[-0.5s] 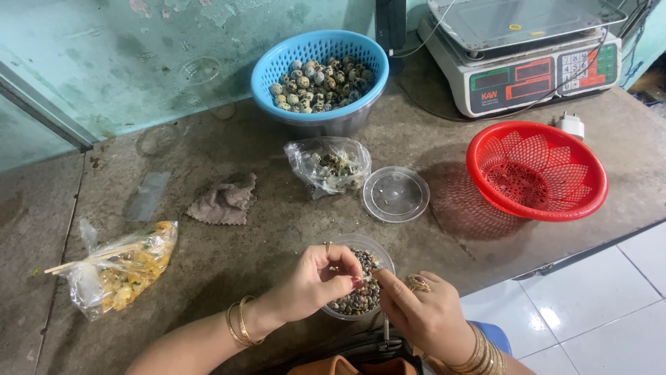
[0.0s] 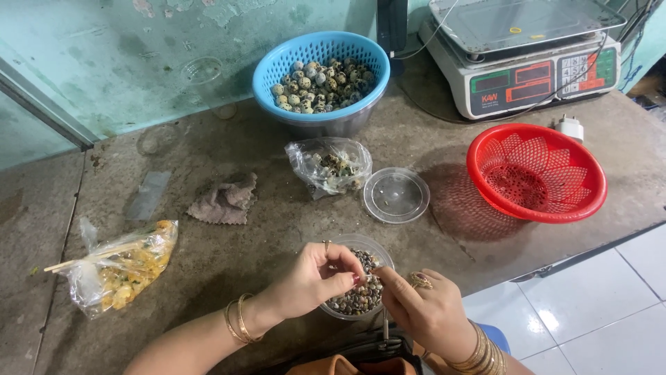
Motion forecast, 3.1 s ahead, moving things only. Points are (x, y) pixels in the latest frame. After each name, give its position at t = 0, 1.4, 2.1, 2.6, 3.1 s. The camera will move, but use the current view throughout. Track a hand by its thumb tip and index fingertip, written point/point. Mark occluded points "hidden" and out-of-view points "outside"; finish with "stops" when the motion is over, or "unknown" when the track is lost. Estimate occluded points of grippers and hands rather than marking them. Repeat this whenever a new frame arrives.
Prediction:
right hand: (387, 285)/(381, 269) (389, 292)/(383, 283) (385, 288)/(377, 285) (385, 286)/(377, 275) (382, 282)/(372, 294)

